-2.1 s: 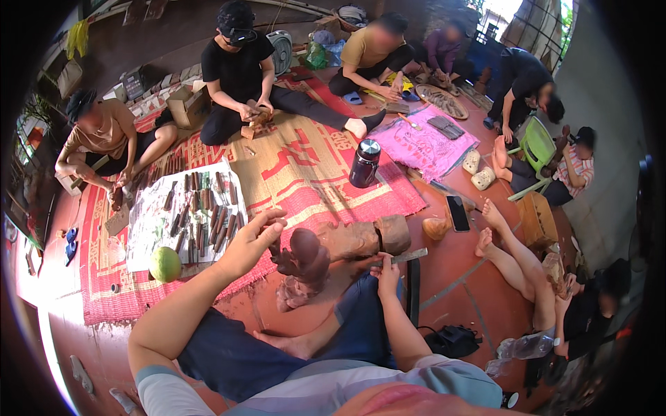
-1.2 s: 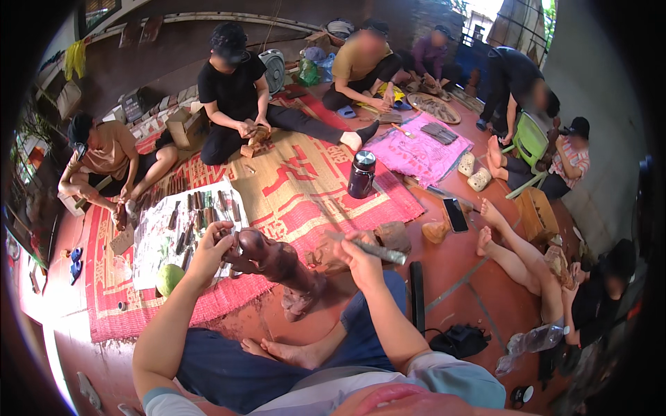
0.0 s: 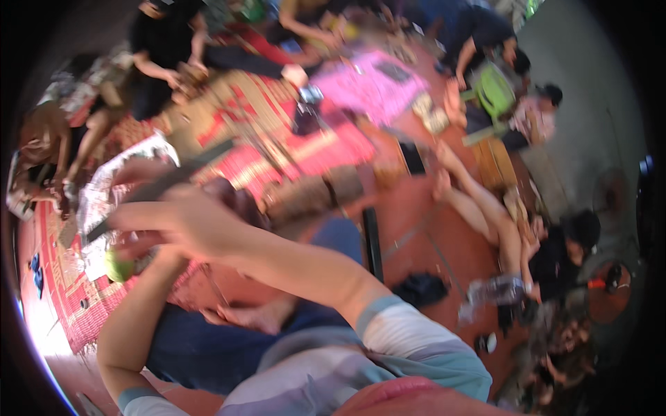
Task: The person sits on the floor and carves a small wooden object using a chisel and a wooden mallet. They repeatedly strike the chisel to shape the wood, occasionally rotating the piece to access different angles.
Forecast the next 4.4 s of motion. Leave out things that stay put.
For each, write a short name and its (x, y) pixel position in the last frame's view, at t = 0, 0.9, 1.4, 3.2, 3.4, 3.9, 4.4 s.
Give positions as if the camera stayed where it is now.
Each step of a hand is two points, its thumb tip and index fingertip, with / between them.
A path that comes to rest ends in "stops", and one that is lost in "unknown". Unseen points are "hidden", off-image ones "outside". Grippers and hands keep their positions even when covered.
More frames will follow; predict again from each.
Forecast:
dark reddish wooden statue: (233, 202) (213, 216) (206, 217) (199, 242) (188, 239) (188, 245) (204, 238)
flat metal chisel: (161, 185) (294, 208) (259, 221) (307, 206) (294, 220) (272, 244) (263, 219)
left hand: (193, 215)/(203, 203) (171, 227)/(171, 201) (175, 232)/(174, 206) (142, 212)/(146, 216) (123, 219)/(129, 220) (113, 233)/(118, 240) (121, 213)/(130, 228)
right hand: (123, 208)/(116, 180) (281, 201)/(268, 195) (223, 230)/(244, 207) (296, 194)/(283, 199) (287, 213)/(280, 218) (262, 227)/(256, 227) (271, 225)/(265, 220)

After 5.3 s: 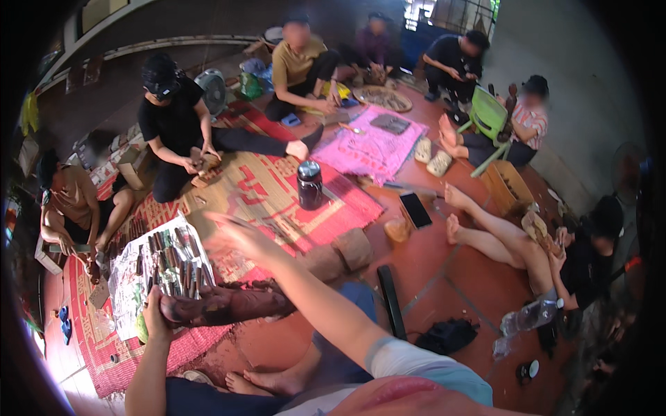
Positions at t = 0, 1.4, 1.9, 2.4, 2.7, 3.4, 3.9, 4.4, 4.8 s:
dark reddish wooden statue: (229, 305) (247, 309) (245, 305) (237, 312) stops
flat metal chisel: (245, 224) (310, 287) (332, 291) (350, 271) (327, 276) (312, 276) (307, 285) (326, 275) (311, 276)
left hand: (153, 287)/(161, 296) (199, 305)/(196, 305) (194, 295)/(191, 299) (195, 300)/(194, 300) (192, 299)/(192, 300) (189, 302)/(192, 305) stops
right hand: (223, 231)/(212, 226) (308, 273)/(288, 276) (318, 291)/(317, 288) (323, 273)/(324, 270) (304, 285)/(306, 281) (292, 283)/(294, 280) (288, 284)/(291, 283) (300, 280)/(302, 279) (294, 282)/(296, 281)

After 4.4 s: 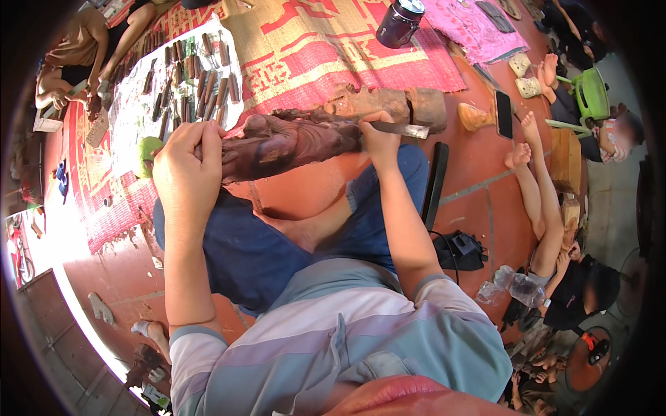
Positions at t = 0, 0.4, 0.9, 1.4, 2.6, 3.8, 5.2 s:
flat metal chisel: (393, 128) (375, 121) (378, 124) (377, 131) (384, 127) (373, 135) (368, 138)
right hand: (360, 121)/(363, 121) (351, 120)/(354, 120) (352, 121)/(354, 120) (353, 126)/(356, 127) (350, 123)/(352, 122) (350, 129)/(355, 130) (344, 129)/(347, 130)

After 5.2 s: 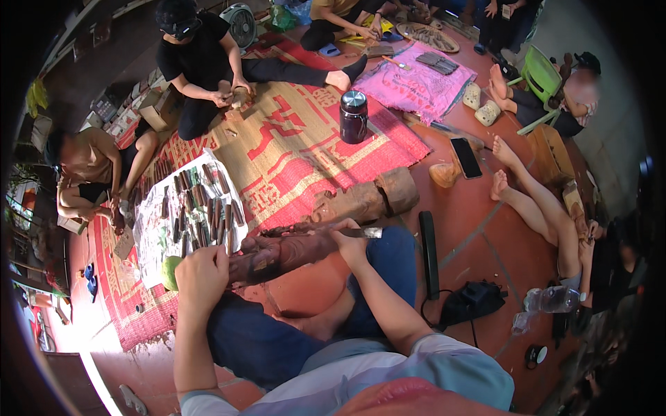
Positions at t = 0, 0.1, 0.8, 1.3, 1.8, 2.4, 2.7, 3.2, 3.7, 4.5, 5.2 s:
flat metal chisel: (352, 233) (345, 231) (355, 229) (351, 227) (358, 229) (349, 233) (347, 231) (359, 226) (354, 228) (352, 231) (365, 224)
left hand: (223, 251)/(221, 258) (229, 250)/(226, 254) (230, 241)/(235, 242) (226, 250)/(231, 249) (219, 246)/(225, 245) (213, 245)/(219, 243) (214, 244)/(219, 242) (214, 245)/(222, 244) (215, 244)/(221, 243) (217, 247)/(224, 247) (227, 245)/(232, 245)

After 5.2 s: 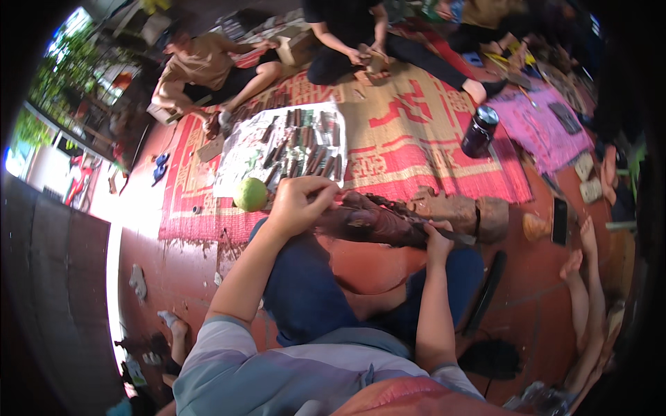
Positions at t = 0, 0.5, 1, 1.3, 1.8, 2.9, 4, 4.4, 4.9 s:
flat metal chisel: (452, 235) (441, 235) (439, 225) (444, 226) (449, 233) (449, 245) (449, 204) (436, 212) (450, 199)

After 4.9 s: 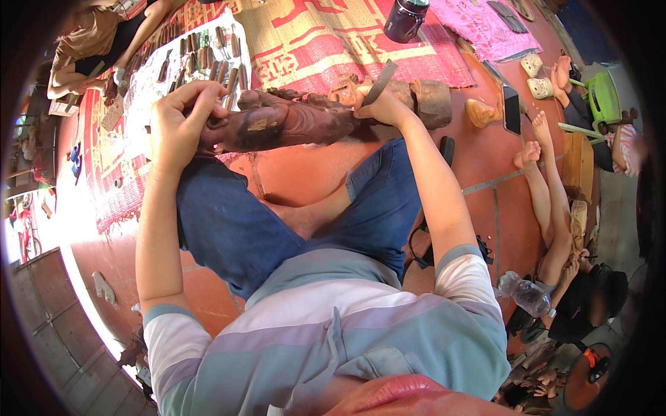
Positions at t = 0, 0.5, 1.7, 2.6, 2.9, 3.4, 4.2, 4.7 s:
dark reddish wooden statue: (279, 123) (279, 122) (279, 124) (280, 124) (281, 124) (279, 123) (286, 121) (292, 111)
flat metal chisel: (378, 84) (372, 95) (374, 86) (353, 85) (363, 77) (367, 126) (432, 177) (431, 176)
left hand: (213, 88)/(221, 94) (212, 87)/(221, 92) (211, 88)/(219, 92) (211, 88)/(218, 92) (211, 87)/(219, 91) (211, 86)/(219, 90) (191, 82)/(195, 84) (203, 65)/(207, 66)
right hand: (355, 117)/(355, 110) (353, 123)/(356, 116) (349, 118)/(351, 112) (340, 113)/(340, 109) (345, 114)/(344, 106) (347, 118)/(354, 120) (410, 155)/(412, 157) (409, 157)/(415, 156)

